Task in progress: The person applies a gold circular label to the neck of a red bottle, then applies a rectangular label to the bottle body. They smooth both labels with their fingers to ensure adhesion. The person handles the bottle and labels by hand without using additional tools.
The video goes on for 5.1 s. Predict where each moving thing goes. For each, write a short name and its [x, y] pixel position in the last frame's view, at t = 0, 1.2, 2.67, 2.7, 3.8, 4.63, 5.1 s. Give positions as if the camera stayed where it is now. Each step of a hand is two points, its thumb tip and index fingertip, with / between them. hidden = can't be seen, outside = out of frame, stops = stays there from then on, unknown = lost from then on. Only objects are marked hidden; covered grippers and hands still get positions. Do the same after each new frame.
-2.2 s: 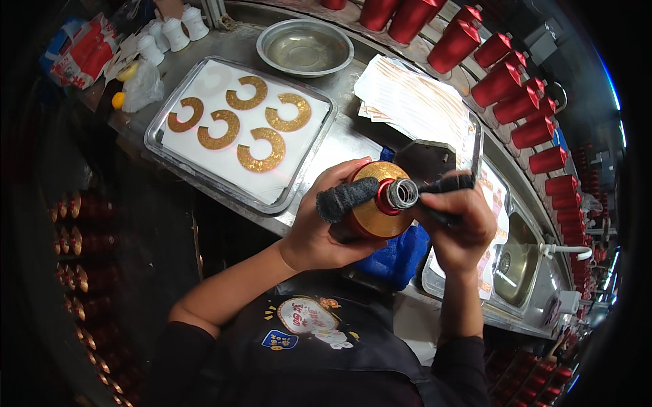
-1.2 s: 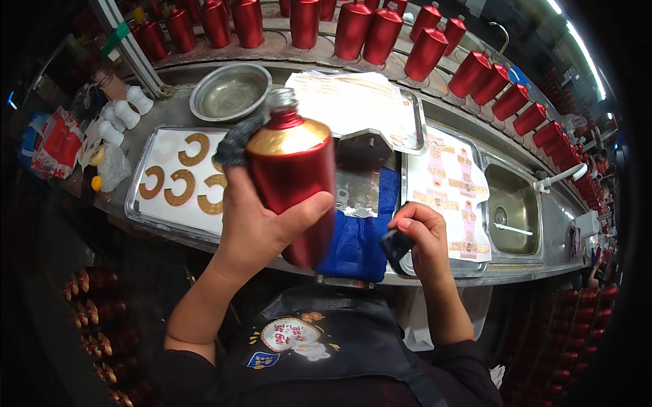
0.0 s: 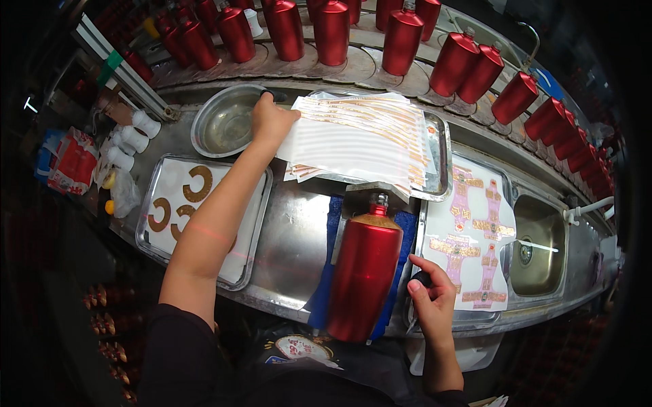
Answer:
black scraper card: [414, 315] [378, 367] [385, 357] [385, 356] [386, 365] [384, 364] hidden
left hand: [297, 112]/[278, 107] [326, 323]/[313, 316] [325, 323]/[315, 266] [325, 322]/[315, 265] [338, 322]/[320, 266] [335, 319]/[321, 266] [330, 337]/[334, 317]
right hand: [408, 283]/[411, 259] [364, 334]/[371, 334] [378, 323]/[382, 325] [377, 323]/[383, 325] [379, 327]/[383, 333] [374, 327]/[379, 331] [372, 324]/[378, 328]

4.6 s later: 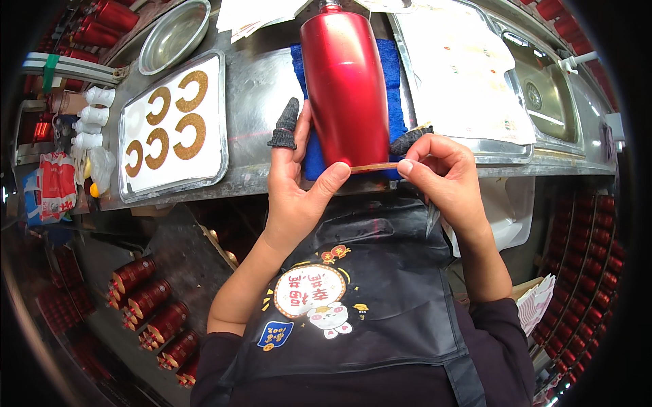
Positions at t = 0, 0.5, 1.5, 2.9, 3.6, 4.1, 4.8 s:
left hand: [344, 163]/[304, 105] [349, 198]/[344, 165] [328, 192]/[346, 171] [327, 187]/[339, 166] [349, 179]/[336, 135] [336, 194]/[338, 167] [347, 174]/[341, 131]

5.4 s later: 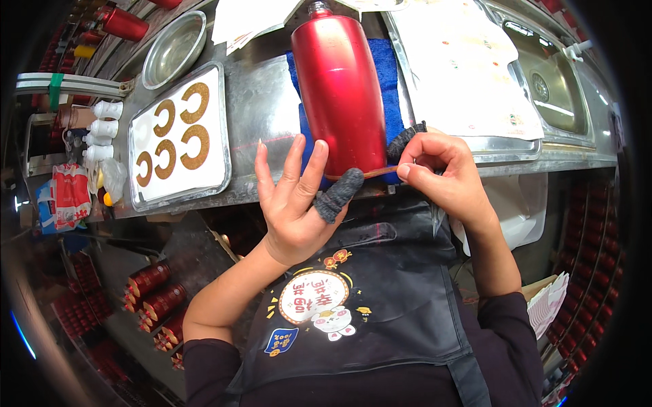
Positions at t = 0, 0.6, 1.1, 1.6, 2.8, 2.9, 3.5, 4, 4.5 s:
thin gold strip label: [371, 173] [359, 177] [370, 176] [381, 171] [378, 174] [368, 176] [370, 180] [361, 177] [352, 182]
left hand: [338, 193]/[348, 172] [342, 191]/[318, 152] [333, 197]/[332, 173] [362, 178]/[366, 153] [362, 180]/[370, 149] [360, 177]/[353, 135] [331, 200]/[334, 180] [352, 192]/[361, 177] [338, 199]/[313, 154]

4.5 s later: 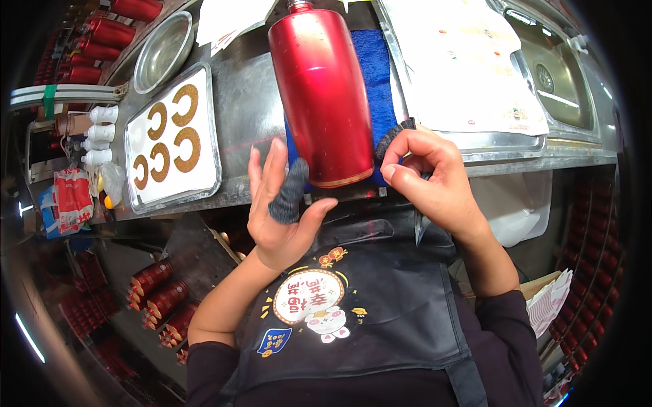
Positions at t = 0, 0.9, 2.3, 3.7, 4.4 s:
red bottle: [322, 96] [319, 95] [321, 95] [315, 93] [309, 83]
thin gold strip label: [342, 182] [341, 181] [337, 182] [322, 178] hidden
black scraper card: [420, 228] [391, 243] hidden [367, 231] hidden
left hand: [329, 199]/[299, 156] [348, 184]/[305, 123] [323, 208]/[298, 163] [328, 200]/[328, 177] [336, 169]/[342, 139]
right hand: [381, 176]/[390, 173] [375, 189]/[376, 156] [338, 187]/[373, 137] [362, 161]/[369, 135] [364, 206]/[349, 186]

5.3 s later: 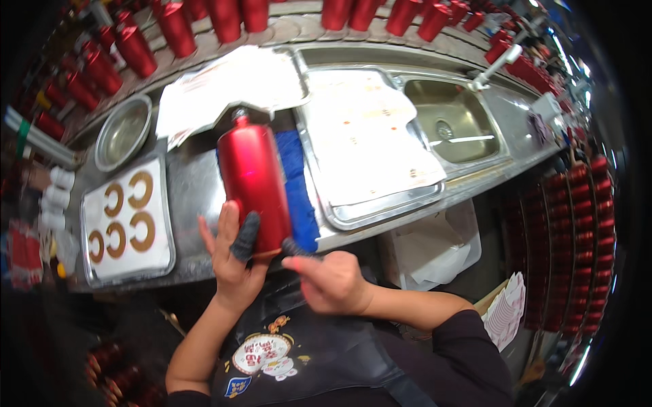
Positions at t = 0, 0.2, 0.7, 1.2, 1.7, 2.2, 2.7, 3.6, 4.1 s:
red bottle: [254, 183] [253, 185] [253, 190] [266, 190] [254, 188] stops
thin gold strip label: [266, 253] [268, 254] [272, 256] [279, 259] [271, 255] stops
cross-shaped gold-printed label: [383, 110] [383, 110] [383, 109] [399, 109] [268, 63] [256, 190] [263, 198] stops
black scraper card: hidden hidden [413, 145] [419, 135] [355, 122] [327, 269] [336, 271] hidden hidden
left hand: [266, 247]/[253, 215] [259, 247]/[244, 213] [268, 251]/[238, 212] [278, 255]/[261, 222] [184, 193]/[206, 182] [236, 223]/[217, 204] [236, 231]/[216, 209] [262, 226]/[241, 169] [268, 238]/[240, 180]
right hand: [309, 274]/[290, 258] [282, 279]/[263, 262] [404, 116]/[414, 106] [413, 96]/[417, 101] [313, 38]/[301, 54] [307, 208]/[306, 212] [313, 218]/[315, 221] [280, 221]/[268, 168] [288, 226]/[274, 172]

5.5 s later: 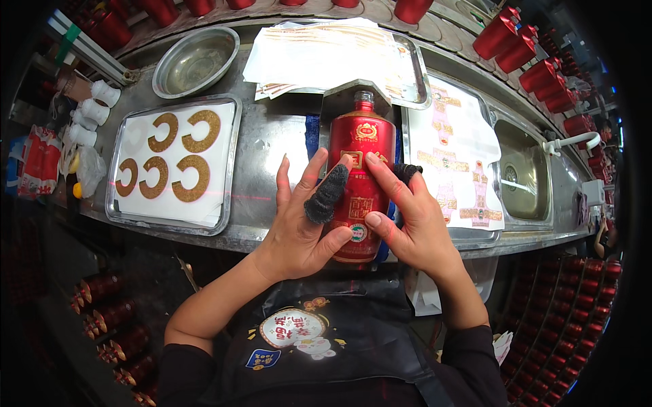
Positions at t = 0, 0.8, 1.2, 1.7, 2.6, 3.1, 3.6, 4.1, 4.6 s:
right hand: [366, 221]/[367, 161] [374, 218]/[377, 159] [370, 236]/[375, 170] [367, 252]/[379, 165] [376, 241]/[381, 164] [374, 236]/[387, 162] [366, 229]/[373, 161] [368, 233]/[374, 166] [373, 235]/[379, 169]

